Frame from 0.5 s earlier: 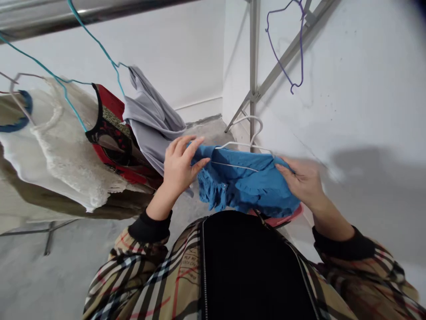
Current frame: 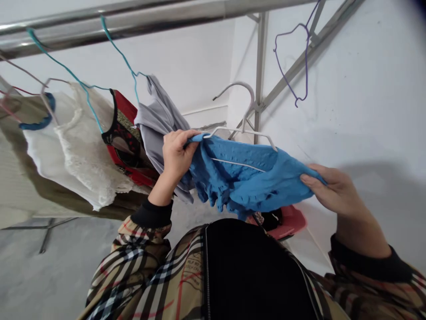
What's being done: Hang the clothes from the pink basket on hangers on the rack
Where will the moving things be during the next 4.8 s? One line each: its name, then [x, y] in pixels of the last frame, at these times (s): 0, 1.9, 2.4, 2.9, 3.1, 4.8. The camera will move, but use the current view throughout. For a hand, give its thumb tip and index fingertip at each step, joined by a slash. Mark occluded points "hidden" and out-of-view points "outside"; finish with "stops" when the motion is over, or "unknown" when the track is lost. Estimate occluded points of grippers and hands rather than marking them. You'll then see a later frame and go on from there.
blue ruffled dress on a white hanger: [253, 180] [204, 122] stops
left hand: [200, 138]/[199, 134] [239, 197]/[239, 196] [240, 207]/[237, 208] [240, 207]/[237, 210] [242, 205]/[241, 206] unknown

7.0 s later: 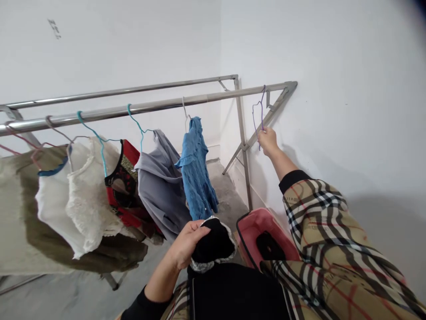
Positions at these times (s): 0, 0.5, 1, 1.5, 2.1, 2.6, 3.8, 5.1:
black top with white lace collar: [213, 243] [204, 243] [205, 227] [216, 224] [233, 234] [226, 230] [228, 234] [222, 237]
purple wire hanger: [258, 117] [251, 155] [254, 225] [243, 243] [249, 228] [238, 224] [222, 222] [215, 225]
left hand: [213, 228]/[212, 235] [201, 221]/[202, 226] [196, 211]/[198, 210] [223, 220]/[226, 218] [226, 236]/[232, 230] [212, 230]/[216, 221] [194, 229]/[195, 221] [186, 227]/[188, 222]
right hand: [249, 132]/[247, 126] [262, 197]/[262, 196] [264, 229]/[259, 233] [246, 242]/[245, 252] [244, 228]/[242, 236] [272, 221]/[266, 219] [261, 224]/[251, 220] [258, 231]/[252, 224]

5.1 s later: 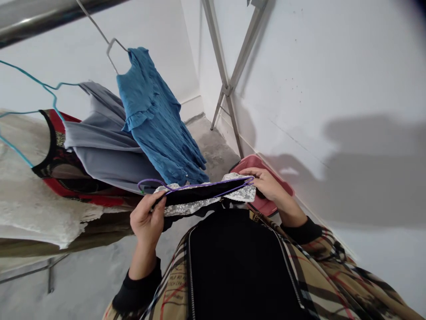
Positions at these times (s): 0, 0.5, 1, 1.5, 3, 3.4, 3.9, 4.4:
black top with white lace collar: [206, 196] [206, 192] [205, 192] [203, 188] [215, 196] [213, 208] [221, 200] [217, 211]
purple wire hanger: [196, 188] [196, 185] [195, 184] [189, 184] [209, 188] [201, 208] [207, 213] [205, 224]
left hand: [164, 198]/[164, 192] [162, 196]/[162, 190] [163, 196]/[164, 191] [169, 192]/[170, 187] [190, 195]/[194, 182] [221, 208]/[223, 206] [214, 192]/[220, 189] [223, 212]/[228, 208]
right hand: [244, 181]/[238, 175] [250, 176]/[240, 168] [250, 177]/[241, 169] [243, 189]/[236, 184] [241, 185]/[237, 184] [237, 195]/[233, 194] [239, 204]/[231, 197] [235, 208]/[234, 203]

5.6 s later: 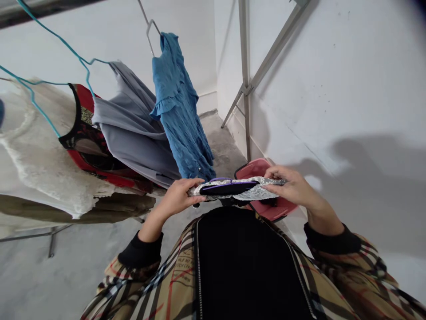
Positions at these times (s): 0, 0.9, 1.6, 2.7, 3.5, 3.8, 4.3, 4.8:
black top with white lace collar: [234, 190] [228, 182] [232, 187] [237, 185] [235, 191] [235, 189] [235, 195] [235, 197]
purple wire hanger: [225, 184] [224, 179] [230, 177] [235, 183] [228, 180] [227, 180] [227, 185] [227, 188]
left hand: [204, 197]/[204, 183] [201, 195]/[201, 193] [199, 194]/[200, 192] [200, 196]/[205, 192] [199, 183]/[194, 180] [196, 183]/[197, 179] [203, 187]/[204, 180] [207, 190]/[208, 188]
right hand: [264, 184]/[264, 179] [252, 173]/[256, 168] [255, 175]/[256, 172] [272, 174]/[267, 172] [269, 185]/[266, 186] [270, 189]/[266, 191] [272, 191]/[267, 191] [272, 192]/[268, 192]

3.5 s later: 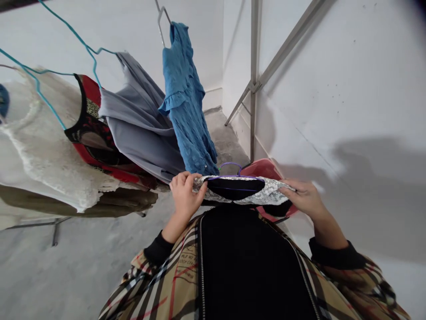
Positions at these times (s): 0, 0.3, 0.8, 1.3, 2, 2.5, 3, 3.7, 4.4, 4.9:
black top with white lace collar: [241, 191] [241, 190] [241, 195] [240, 197] [277, 187] [270, 118] [239, 91] [244, 99] stops
purple wire hanger: [234, 180] [234, 180] [234, 185] [233, 188] [271, 153] [286, 36] [249, 1] [242, 40] stops
olive garment on a pink hanger: [87, 206] [87, 206] [87, 206] [87, 206] [87, 206] [87, 206] [87, 206] [87, 206] [87, 206] outside
left hand: [204, 182]/[199, 178] [201, 182]/[202, 177] [209, 186]/[210, 179] [213, 189]/[213, 187] [223, 189]/[227, 177] [213, 195]/[214, 187] [212, 203]/[214, 192] [202, 219]/[201, 208] unknown
right hand: [277, 187]/[273, 188] [277, 191]/[273, 193] [279, 193]/[274, 192] [279, 194]/[275, 194] [316, 174]/[313, 170] [334, 78]/[332, 66] [247, 84]/[252, 61] [219, 193]/[215, 183] [179, 196]/[175, 189] [110, 178]/[108, 151]

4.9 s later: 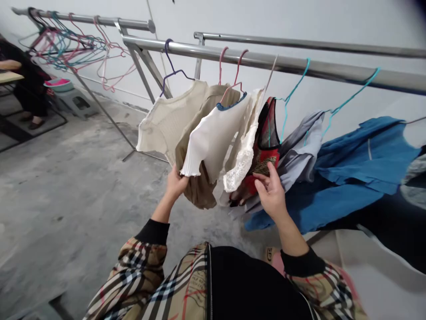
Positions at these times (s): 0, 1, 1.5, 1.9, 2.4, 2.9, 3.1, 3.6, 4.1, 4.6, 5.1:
olive garment on a pink hanger: [194, 147] [204, 141] [206, 241] [244, 260] [321, 259] [336, 244] [304, 208] [286, 164] [283, 156] stops
cream knit top on a dark blue hanger: [166, 124] [166, 124] [166, 124] [166, 124] [166, 124] [166, 124] [166, 124] [166, 124] [166, 124] [166, 124] [180, 126]
left hand: [190, 173]/[184, 158] [194, 117]/[196, 112] [186, 239]/[182, 230] [230, 274]/[230, 265] [296, 230]/[277, 210] [345, 208]/[320, 186] [332, 162]/[324, 153] [306, 158]/[302, 145] [208, 178]/[201, 163] [152, 122]/[136, 102] [163, 117]/[171, 105]
right hand: [258, 181]/[269, 163] [274, 209]/[276, 194] [273, 204]/[273, 189] [291, 204]/[298, 187] [308, 213]/[311, 195] [310, 212]/[313, 194] [308, 215]/[310, 196] [291, 224]/[281, 211] [255, 229]/[246, 223] [208, 208]/[199, 202] [186, 191]/[179, 187]

